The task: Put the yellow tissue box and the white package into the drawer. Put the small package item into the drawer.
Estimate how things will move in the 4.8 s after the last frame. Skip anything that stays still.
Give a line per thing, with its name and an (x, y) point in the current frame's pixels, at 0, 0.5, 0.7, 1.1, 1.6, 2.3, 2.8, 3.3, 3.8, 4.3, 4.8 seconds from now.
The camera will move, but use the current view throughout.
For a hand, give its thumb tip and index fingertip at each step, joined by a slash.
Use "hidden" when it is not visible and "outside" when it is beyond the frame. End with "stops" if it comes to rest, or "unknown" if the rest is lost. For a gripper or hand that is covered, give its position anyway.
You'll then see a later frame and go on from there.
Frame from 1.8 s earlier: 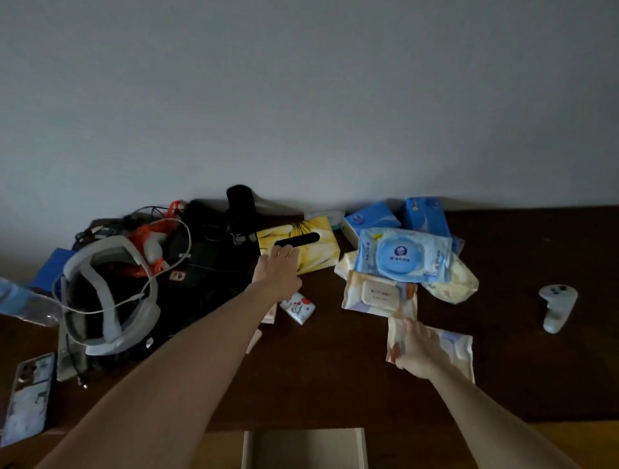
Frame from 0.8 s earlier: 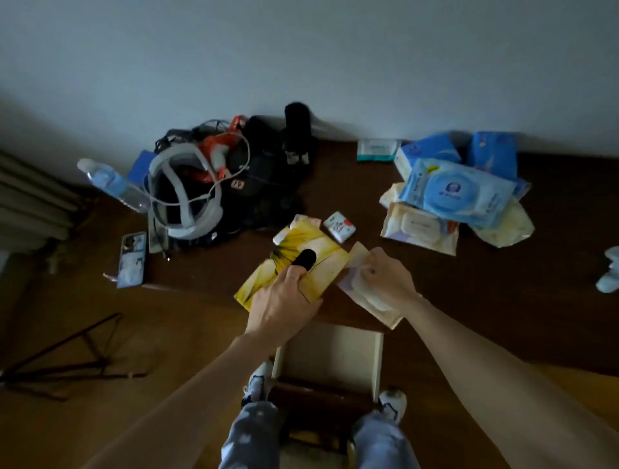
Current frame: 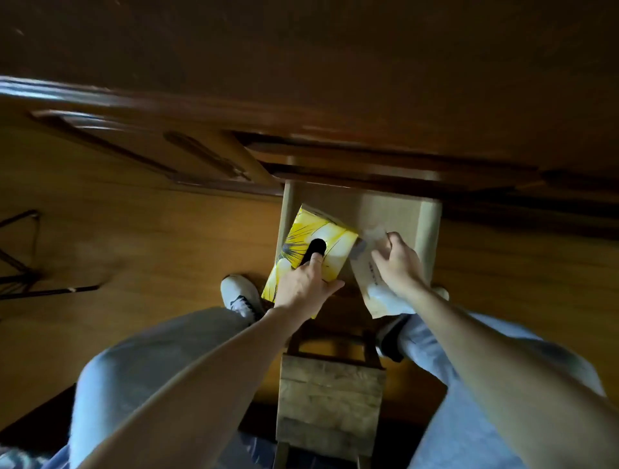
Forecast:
yellow tissue box: (309, 256) (324, 235) (326, 258) (319, 251) (323, 254) (310, 257) (309, 259) stops
white wet wipes pack: (379, 275) (364, 323) (383, 389) (371, 354) (376, 317) (378, 308) (345, 310) (361, 387) stops
left hand: (341, 279)/(316, 261) (340, 249)/(331, 228) (336, 265)/(336, 244) (340, 262)/(337, 240) (335, 255)/(321, 239) (328, 248)/(313, 213) (328, 253)/(315, 214) (329, 243)/(335, 214) (470, 18)/outside outside outside
right hand: (373, 249)/(385, 237) (377, 227)/(387, 216) (395, 249)/(402, 236) (393, 237)/(403, 224) (387, 242)/(400, 232) (378, 268)/(391, 241) (342, 262)/(349, 243) (350, 251)/(357, 221) outside outside outside

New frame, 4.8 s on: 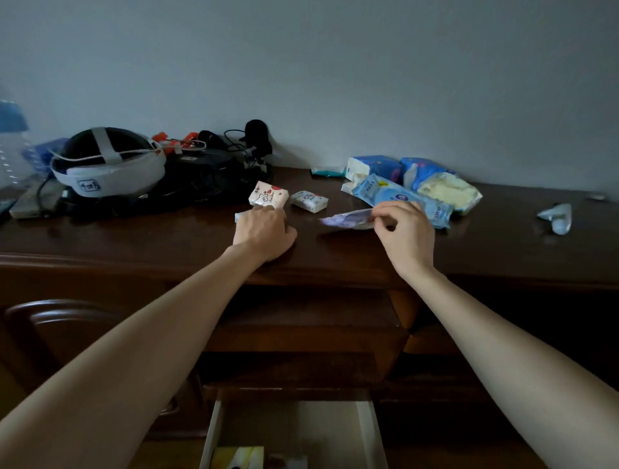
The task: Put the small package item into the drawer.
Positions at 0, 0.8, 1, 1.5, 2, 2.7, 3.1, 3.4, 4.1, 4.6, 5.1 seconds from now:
white wet wipes pack: (356, 219) (340, 366) (320, 439) outside outside stops
cream pocket tissue pack: (241, 218) (270, 317) (252, 421) outside outside outside outside outside outside outside outside
left hand: (290, 225)/(281, 217) (271, 327)/(265, 304) (252, 431)/(249, 408) outside/(236, 464) outside outside outside outside outside stops
right hand: (380, 218)/(375, 210) (366, 381)/(351, 385) (350, 443)/(335, 450) outside outside outside outside outside outside outside outside

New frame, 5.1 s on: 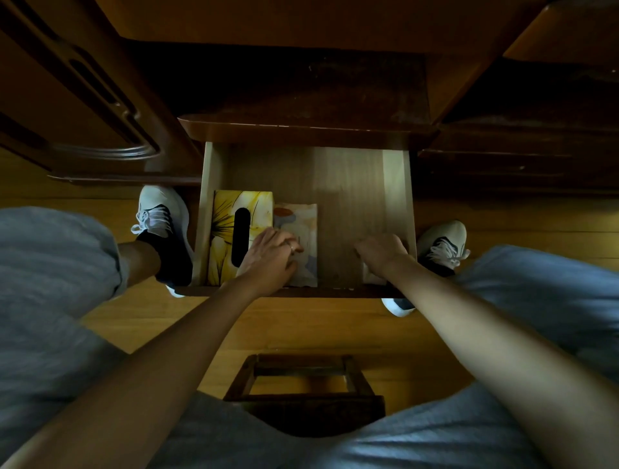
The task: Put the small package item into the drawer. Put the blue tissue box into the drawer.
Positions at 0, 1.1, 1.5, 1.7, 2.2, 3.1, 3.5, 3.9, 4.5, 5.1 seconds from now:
red-patterned pocket tissue pack: hidden hidden outside hidden (338, 205) (362, 269) (356, 276) stops
blue-patterned pocket tissue pack: hidden hidden outside hidden (408, 214) (379, 239) (329, 254) (331, 270) (331, 276) (331, 276)

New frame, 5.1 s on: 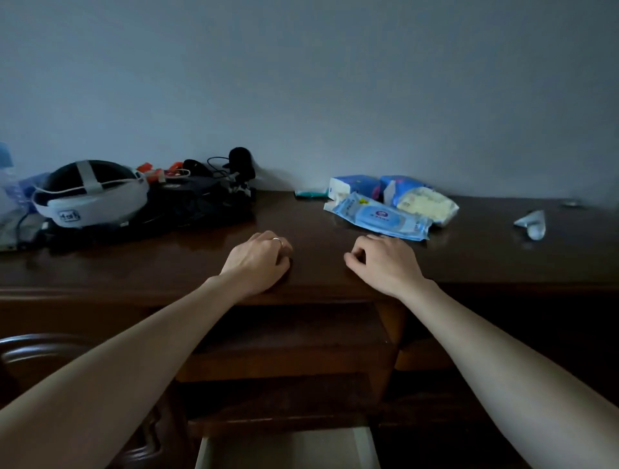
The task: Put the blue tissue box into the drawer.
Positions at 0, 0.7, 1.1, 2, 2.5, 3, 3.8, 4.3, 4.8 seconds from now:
pale pocket tissue pack: hidden hidden (381, 204) (370, 217) (359, 226) (347, 235) outside outside outside
cream pocket tissue pack: hidden (352, 203) (347, 204) (310, 225) (304, 230) (305, 232) outside outside outside
light blue wet wipes pack: (380, 217) (401, 214) (439, 224) stops
left hand: (285, 255)/(292, 251) (354, 214)/(353, 189) (349, 208)/(340, 201) (311, 229)/(302, 221) (306, 233)/(298, 225) (307, 235)/(300, 227) outside outside outside
right hand: (344, 252)/(355, 255) (385, 209)/(385, 208) (390, 196)/(387, 180) (370, 213)/(370, 196) (349, 223)/(364, 217) (341, 243)/(335, 224) outside outside outside

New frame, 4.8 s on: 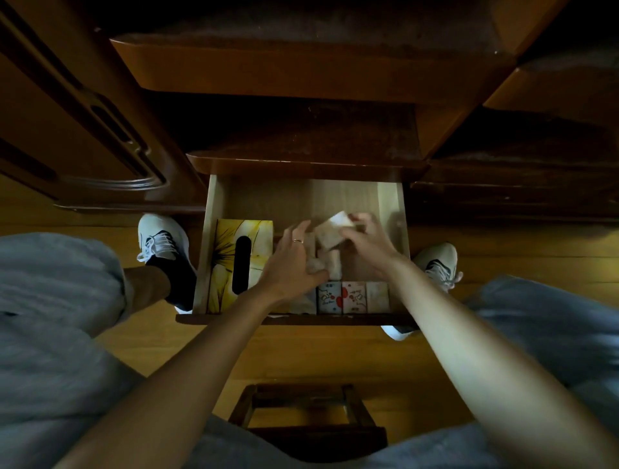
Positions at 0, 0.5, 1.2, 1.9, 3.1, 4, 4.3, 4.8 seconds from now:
cream pocket tissue pack: (334, 230) (351, 265) stops
cream pocket tissue pack: (309, 248) (285, 251) (374, 253) (374, 266) hidden hidden hidden (404, 349)
blue tissue box: outside outside outside outside outside outside hidden (319, 41)
blue tissue box: outside outside outside outside outside outside hidden (525, 34)
left hand: (334, 268)/(312, 225) (276, 255)/(280, 231) (310, 256)/(313, 249) (296, 275)/(297, 265) outside outside unknown
right hand: (337, 230)/(346, 219) (354, 261)/(350, 249) (381, 242)/(371, 231) (380, 254)/(380, 242) outside outside unknown

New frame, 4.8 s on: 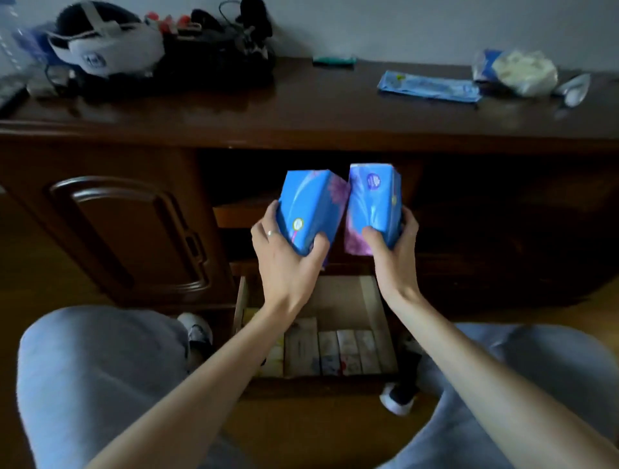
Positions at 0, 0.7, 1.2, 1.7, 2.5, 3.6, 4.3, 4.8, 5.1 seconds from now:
blue tissue box: (311, 211) (283, 303) (290, 309) (304, 319) (329, 338) (329, 346) (321, 316) (345, 300) (341, 298)
blue tissue box: (373, 207) (337, 333) (332, 341) (355, 343) (361, 351) (367, 361) stops
left hand: (321, 236)/(278, 202) (287, 315)/(258, 298) (297, 321)/(266, 301) (315, 330)/(283, 313) (346, 351)/(310, 329) (330, 343)/(320, 331) (315, 310)/(310, 306) (305, 314)/(301, 310) (307, 334)/(305, 322)
right hand: (365, 230)/(395, 207) (326, 342)/(360, 322) (311, 361)/(355, 330) (339, 347)/(361, 320) (354, 338)/(370, 321) (334, 339)/(340, 322) (325, 312)/(333, 307) (349, 299)/(363, 284) (330, 309)/(336, 281)

